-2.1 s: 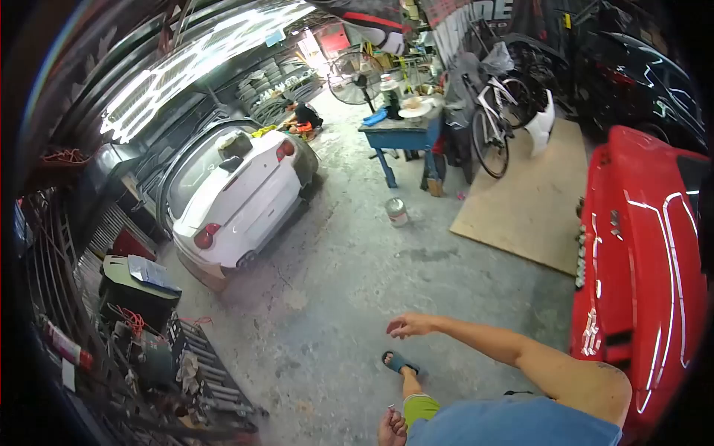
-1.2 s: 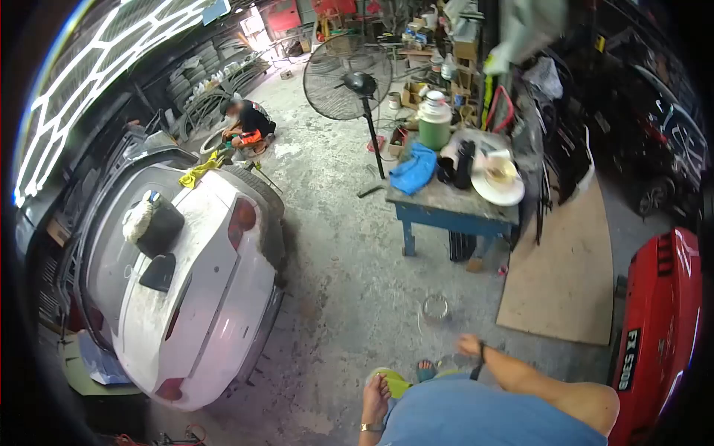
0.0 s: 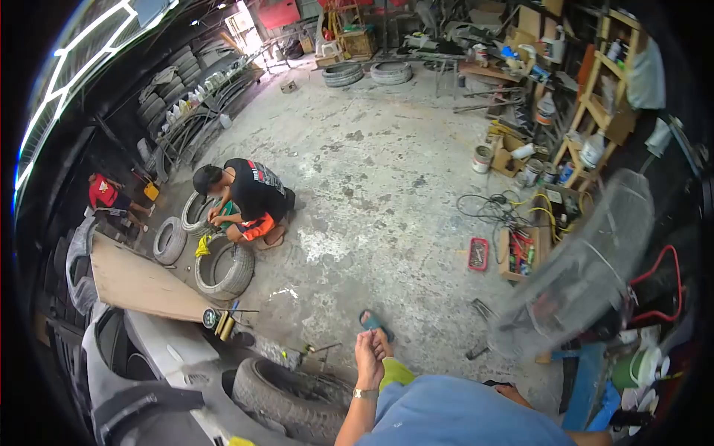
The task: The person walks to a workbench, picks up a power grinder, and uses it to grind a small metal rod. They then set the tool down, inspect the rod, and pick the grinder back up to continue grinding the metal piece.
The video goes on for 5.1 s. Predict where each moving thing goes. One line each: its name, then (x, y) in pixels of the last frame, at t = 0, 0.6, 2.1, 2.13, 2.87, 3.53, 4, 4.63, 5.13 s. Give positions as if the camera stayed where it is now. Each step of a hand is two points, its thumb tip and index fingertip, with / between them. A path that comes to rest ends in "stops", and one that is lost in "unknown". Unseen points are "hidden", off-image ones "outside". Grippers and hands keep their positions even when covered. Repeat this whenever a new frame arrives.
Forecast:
small bent metal rod: (374, 331) (301, 135) (267, 84) (266, 84) (256, 69) (253, 64) (252, 59) hidden hidden
left hand: (369, 329)/(373, 332) (301, 136)/(305, 137) (267, 84)/(268, 83) (266, 84)/(267, 84) (255, 69)/(256, 69) (253, 64)/(253, 64) (251, 59)/(252, 59) (251, 60)/(251, 61) (257, 50)/(257, 51)
right hand: (494, 389)/(493, 392) (410, 246)/(409, 249) (299, 68)/(300, 69) (295, 64)/(295, 65) (294, 80)/(295, 81) (284, 74)/(285, 74) (285, 55)/(285, 56) (272, 45)/(273, 46) (266, 48)/(266, 47)

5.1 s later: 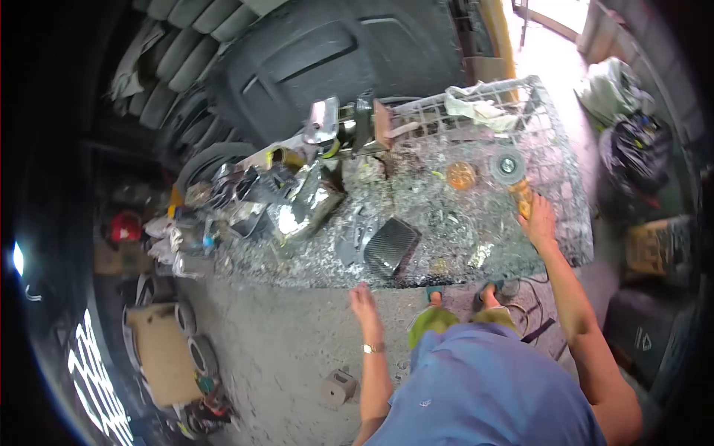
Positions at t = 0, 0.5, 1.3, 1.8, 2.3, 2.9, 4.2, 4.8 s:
orange angle grinder: (521, 194) (538, 202) (564, 211) (591, 203) (562, 259) (543, 267) (542, 267) (536, 273)
left hand: (363, 288)/(365, 289) (537, 267)/(520, 246) (535, 277)/(540, 258) (520, 294)/(516, 290) (496, 285)/(501, 286) (502, 280)/(502, 290) stops
right hand: (518, 217)/(532, 197) (522, 218)/(535, 196) (572, 187)/(558, 191) (586, 197)/(584, 194) (554, 276)/(557, 257) (539, 282)/(548, 258) (537, 282)/(548, 261) (534, 288)/(544, 266)

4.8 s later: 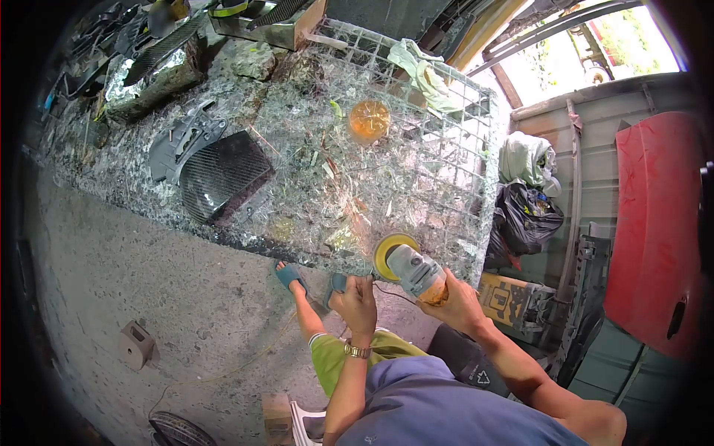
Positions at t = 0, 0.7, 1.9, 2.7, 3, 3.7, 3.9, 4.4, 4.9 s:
orange angle grinder: (428, 288) (428, 289) (428, 291) (428, 287) (426, 289) (426, 289) (426, 290) (478, 286) (451, 288)
small bent metal rod: (371, 277) (371, 277) (370, 275) (370, 275) (370, 274) (370, 275) (369, 275) (369, 313) (356, 279)
left hand: (369, 278)/(363, 293) (370, 276)/(363, 292) (368, 276)/(364, 288) (370, 275)/(364, 290) (370, 276)/(363, 290) (369, 276)/(364, 289) (369, 275)/(364, 289) (369, 325)/(363, 323) (355, 283)/(354, 292)
right hand: (420, 305)/(436, 281) (418, 306)/(435, 282) (417, 307)/(435, 285) (417, 303)/(436, 280) (415, 306)/(435, 283) (415, 306)/(435, 281) (415, 306)/(434, 282) (463, 303)/(470, 282) (440, 308)/(451, 282)

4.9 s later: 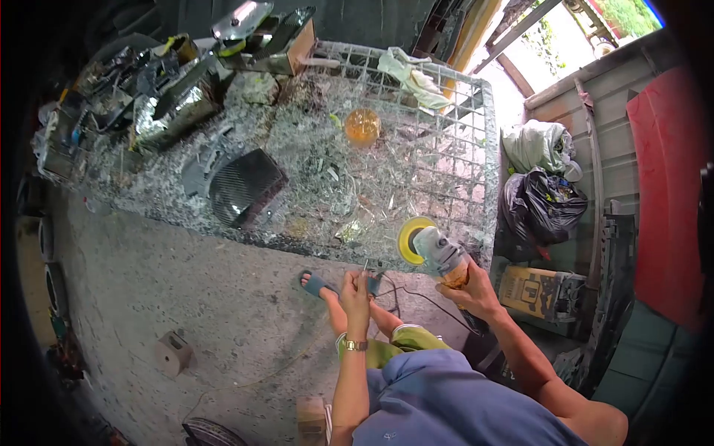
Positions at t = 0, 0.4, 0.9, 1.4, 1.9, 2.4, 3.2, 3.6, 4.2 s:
orange angle grinder: (451, 269) (429, 267) (419, 268) (419, 270) (418, 270) (420, 267) (417, 271) (420, 268) (423, 264)
right hand: (440, 288)/(452, 263) (419, 286)/(437, 260) (409, 285)/(429, 261) (410, 287)/(428, 263) (408, 287)/(429, 263) (411, 284)/(431, 261) (406, 289)/(427, 264) (409, 285)/(431, 263) (412, 282)/(433, 258)

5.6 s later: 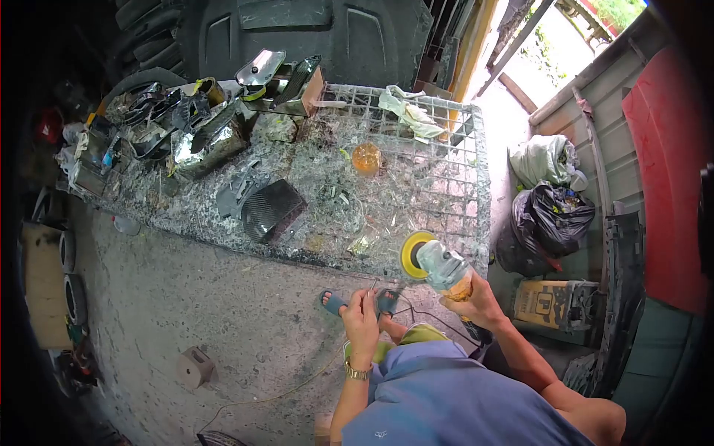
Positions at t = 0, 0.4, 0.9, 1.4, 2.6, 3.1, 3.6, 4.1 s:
orange angle grinder: (455, 283) (440, 291) (434, 289) (440, 282) (439, 288) (440, 292) (440, 293) (461, 279)
right hand: (442, 302)/(452, 275) (429, 308)/(444, 284) (422, 306)/(437, 279) (426, 301)/(440, 276) (430, 307)/(443, 280) (431, 310)/(445, 284) (428, 313)/(443, 282) (448, 296)/(453, 271)

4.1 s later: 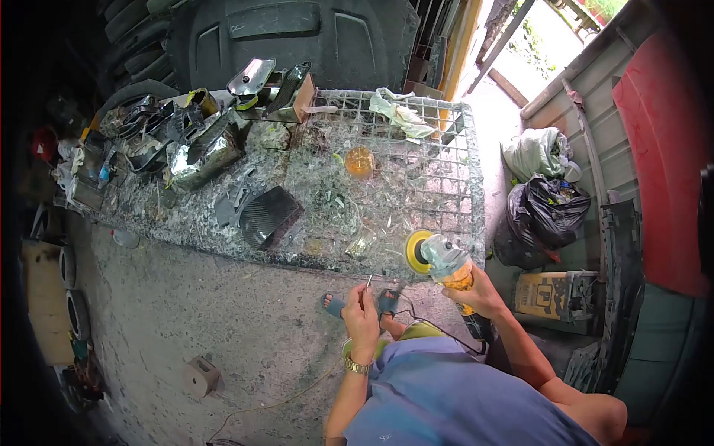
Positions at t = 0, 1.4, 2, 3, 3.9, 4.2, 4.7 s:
orange angle grinder: (457, 275) (438, 301) (438, 294) (436, 298) (445, 290) (458, 283) (452, 290)
small bent metal rod: (368, 282) (376, 294) (375, 290) (375, 291) (367, 291) (369, 293) (366, 297)
left hand: (367, 290)/(366, 289) (375, 296)/(378, 301) (372, 294)/(375, 299) (373, 294)/(377, 298) (365, 296)/(367, 299) (365, 304)/(364, 301) (366, 304)/(363, 300)
right hand: (446, 292)/(449, 268) (430, 319)/(444, 290) (429, 313)/(444, 287) (428, 317)/(443, 287) (433, 310)/(443, 281) (444, 300)/(452, 273) (439, 308)/(447, 281)

